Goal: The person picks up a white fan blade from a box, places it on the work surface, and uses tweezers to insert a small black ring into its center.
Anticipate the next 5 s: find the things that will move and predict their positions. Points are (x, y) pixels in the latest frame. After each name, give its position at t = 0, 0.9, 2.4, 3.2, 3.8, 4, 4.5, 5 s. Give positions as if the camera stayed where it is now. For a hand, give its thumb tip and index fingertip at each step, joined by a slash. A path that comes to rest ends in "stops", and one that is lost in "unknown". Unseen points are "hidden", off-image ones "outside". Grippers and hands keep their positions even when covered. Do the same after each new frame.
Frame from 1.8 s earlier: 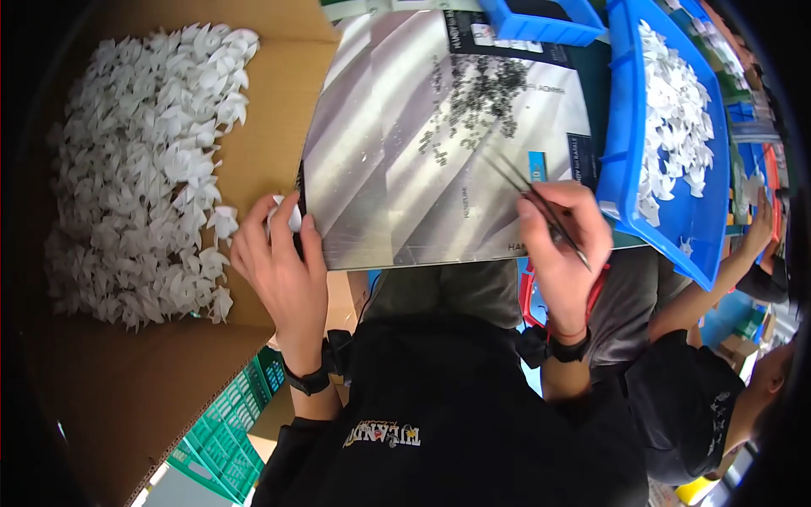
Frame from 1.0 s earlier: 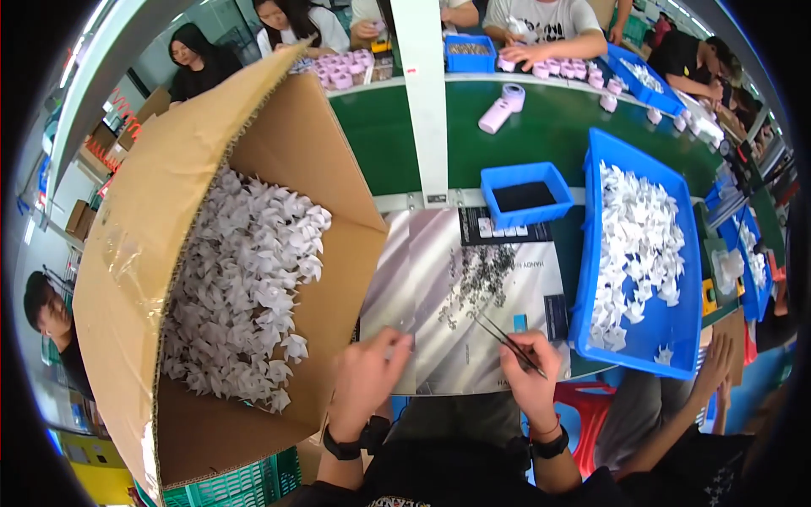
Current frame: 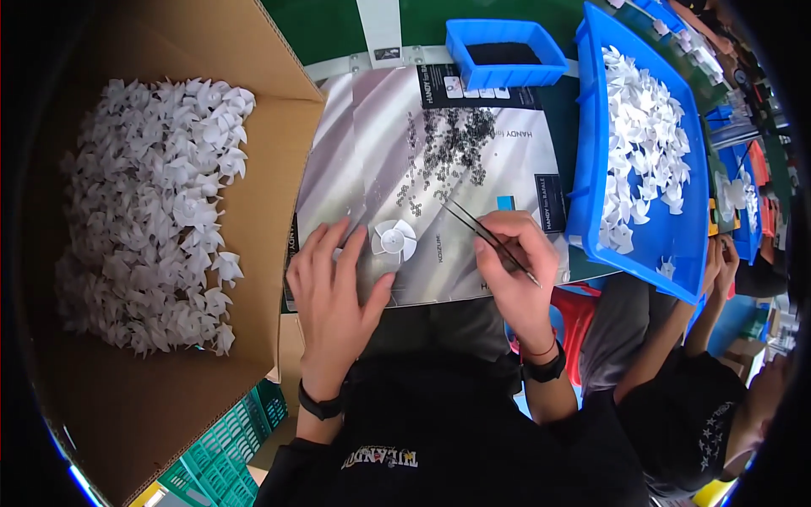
black tweezers: (492, 240) (478, 243) (451, 281) (453, 273) (603, 273) (666, 237) (655, 240) (493, 229)
white fan blade: (394, 240) hidden (399, 248) (401, 257) (553, 213) hidden hidden hidden
small black ring: hidden (425, 210) (394, 247) hidden hidden hidden hidden hidden
right hand: (481, 241)/(489, 227) (466, 246)/(471, 234) (443, 284)/(443, 268) (443, 276)/(446, 264) (589, 262)/(597, 256) (663, 224)/(666, 224) (650, 226)/(658, 223) (479, 231)/(487, 226)

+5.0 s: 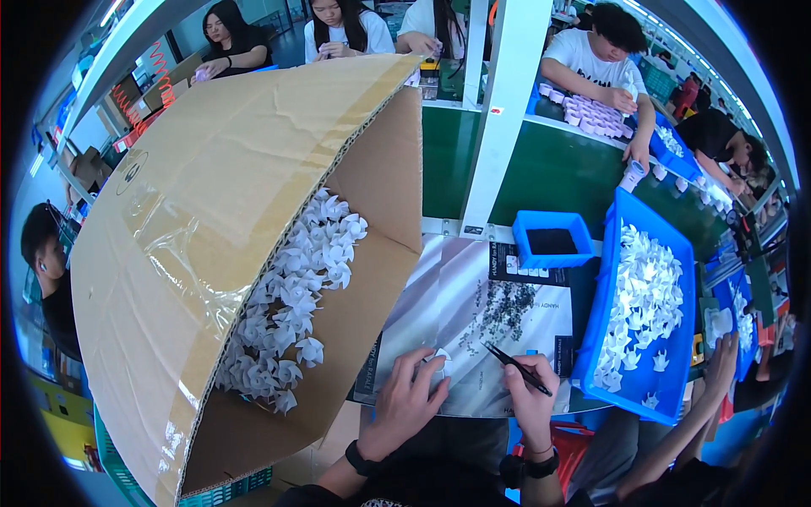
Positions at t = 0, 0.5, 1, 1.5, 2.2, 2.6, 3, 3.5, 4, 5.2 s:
black tweezers: (518, 368) (514, 368) (517, 372) (519, 379) (512, 380) (497, 393) (484, 391) (491, 395) (579, 405) (520, 384)
small black ring: hidden hidden hidden hidden (476, 351) (455, 366) (443, 364) hidden hidden hidden
left hand: (448, 382)/(443, 359) (449, 382)/(447, 362) (442, 387)/(442, 365) (438, 378)/(440, 358) (440, 374)/(437, 351) (447, 376)/(443, 349) (447, 378)/(443, 350) (445, 379)/(443, 352) (452, 383)/(440, 356) (355, 352)/(336, 329)
right hand: (508, 368)/(514, 365) (508, 370)/(514, 366) (511, 374)/(516, 364) (508, 373)/(515, 365) (502, 379)/(507, 371) (486, 392)/(491, 382) (472, 391)/(478, 382) (477, 392)/(480, 381) (561, 386)/(570, 380) (511, 387)/(521, 374)

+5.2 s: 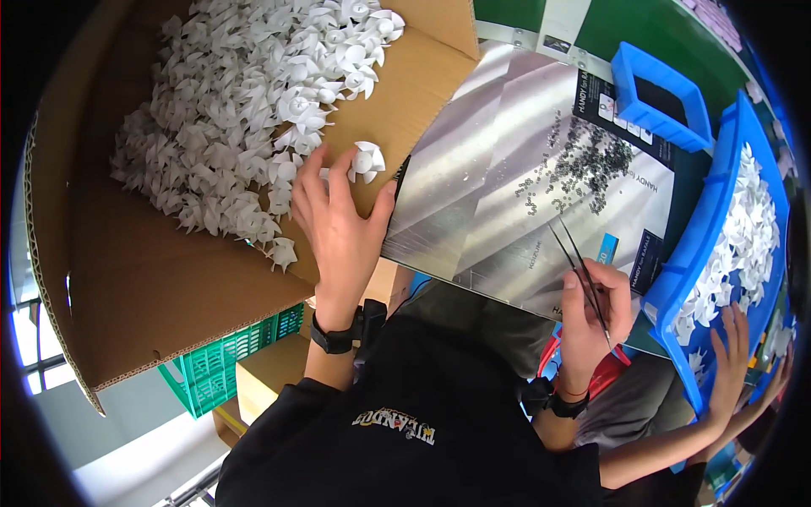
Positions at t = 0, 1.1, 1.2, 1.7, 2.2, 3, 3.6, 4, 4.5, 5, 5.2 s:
black tweezers: (583, 279) (581, 280) (581, 282) (571, 274) (567, 268) (542, 253) (565, 269) (549, 276) (534, 272) (531, 272) (527, 274)
white fan blade: (366, 161) (467, 224) (467, 225) (483, 241) (491, 237) (467, 218) (491, 217) stops
white fan blade: (329, 179) (434, 256) (434, 255) hidden hidden hidden hidden hidden hidden hidden hidden
small black ring: hidden hidden hidden hidden (530, 212) hidden hidden (507, 222) (491, 218) stops
left hand: (377, 184)/(352, 153) (487, 254)/(468, 224) (494, 255)/(472, 227) (486, 224)/(476, 212) (481, 250)/(483, 210) (467, 234)/(469, 202) (485, 230)/(485, 199) stops
right hand: (570, 278)/(587, 265) (566, 275)/(584, 265) (565, 275)/(584, 265) (561, 266)/(573, 250) (555, 258)/(561, 247) (533, 256)/(543, 247) (549, 269)/(557, 257) (538, 273)/(547, 260) (523, 269)/(532, 256) (519, 269)/(528, 257) (514, 269)/(523, 254)

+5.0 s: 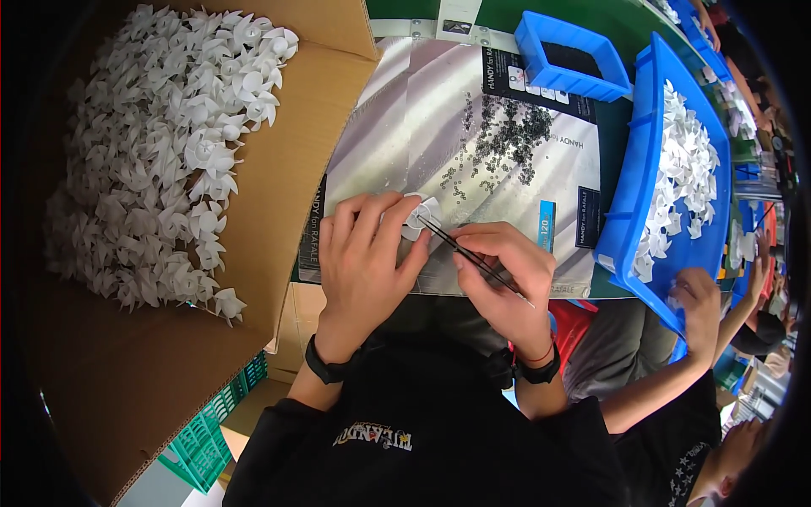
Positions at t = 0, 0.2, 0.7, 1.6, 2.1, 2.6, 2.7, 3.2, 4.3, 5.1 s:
black tweezers: (475, 259) (472, 262) (478, 270) (604, 313) (510, 242) (508, 241) (508, 241) (506, 280) (487, 284) (506, 284)
white fan blade: hidden hidden hidden (421, 232) (431, 239) (434, 239) (434, 239) (438, 238) (436, 235) (441, 232)
small black ring: hidden hidden hidden hidden hidden (458, 193) (459, 193) (444, 239) (435, 236) hidden
left hand: (419, 235)/(415, 201) (417, 235)/(415, 200) (419, 236)/(416, 200) (424, 253)/(411, 216) (440, 263)/(431, 220) (443, 261)/(434, 220) (444, 261)/(435, 220) (451, 261)/(437, 219) (432, 258)/(437, 216) (446, 259)/(441, 215)
right hand: (462, 260)/(468, 245) (457, 261)/(462, 244) (467, 262)/(468, 246) (580, 280)/(598, 269) (494, 236)/(503, 230) (493, 237)/(499, 226) (492, 234)/(500, 226) (489, 281)/(498, 265) (475, 280)/(476, 268) (487, 283)/(493, 270)

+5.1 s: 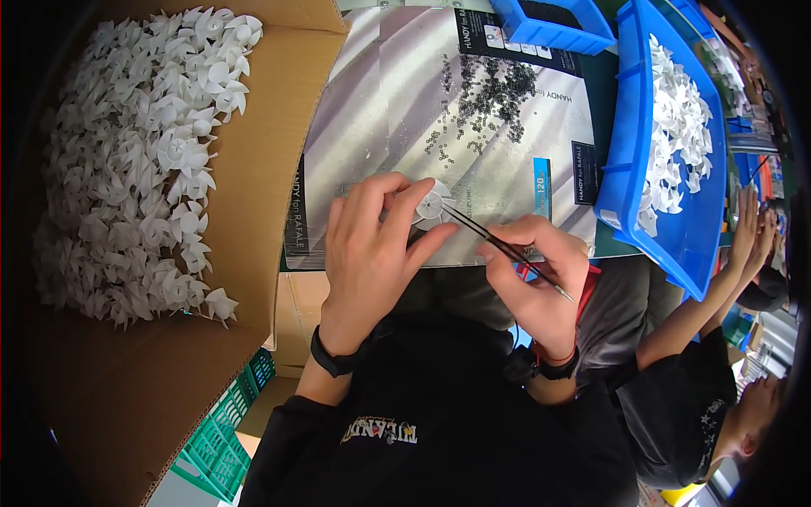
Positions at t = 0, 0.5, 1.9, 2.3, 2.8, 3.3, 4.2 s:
black tweezers: (507, 250) (648, 276) (541, 215) (535, 213) (536, 210) (515, 194) (515, 217)
white fan blade: (432, 203) (602, 167) hidden hidden hidden hidden hidden
white fan blade: hidden hidden hidden (234, 186) (387, 216) (365, 203) (416, 211)
left hand: (441, 230)/(429, 184) (443, 227)/(419, 180) (281, 182)/(251, 157) (238, 188)/(239, 167) (382, 190)/(367, 194) (363, 225)/(337, 180) (414, 230)/(405, 187)
right hand: (487, 251)/(492, 236) (607, 243)/(625, 231) (526, 214)/(539, 198) (523, 215)/(538, 200) (521, 212)/(535, 196) (499, 193)/(501, 175) (492, 213)/(498, 195)

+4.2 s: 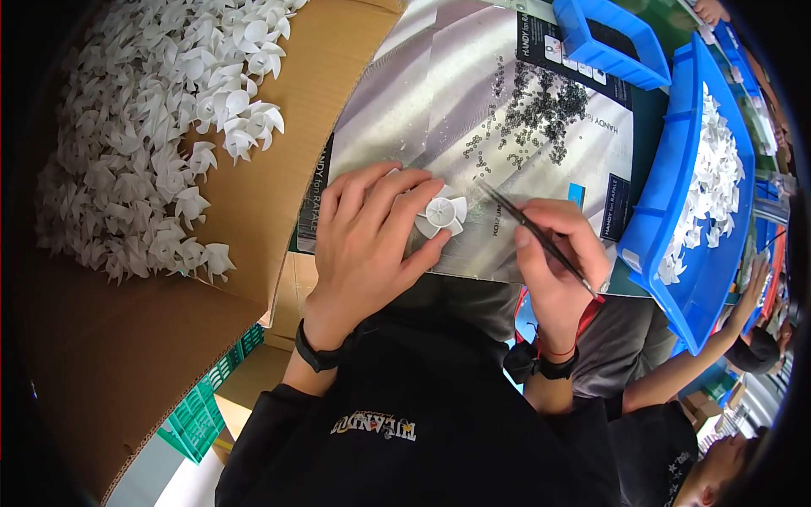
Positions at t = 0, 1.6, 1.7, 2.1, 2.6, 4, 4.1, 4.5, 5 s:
black tweezers: (541, 238) (509, 259) (509, 259) (501, 261) (509, 261) (542, 233) (538, 244) (509, 249) (508, 251)
white fan blade: hidden hidden hidden (389, 179) hidden (422, 193) (436, 194) (444, 192) (443, 193)
small black ring: (479, 181) (443, 210) (443, 210) (442, 208) hidden hidden hidden hidden hidden
small black ring: hidden hidden hidden hidden hidden (489, 174) (478, 186) (446, 194) (445, 195)
right hand: (518, 230)/(529, 213) (493, 256)/(501, 240) (492, 256)/(500, 240) (491, 263)/(494, 246) (496, 258)/(506, 243) (520, 223)/(531, 210) (515, 235)/(529, 221) (492, 249)/(498, 231) (489, 245)/(494, 227)

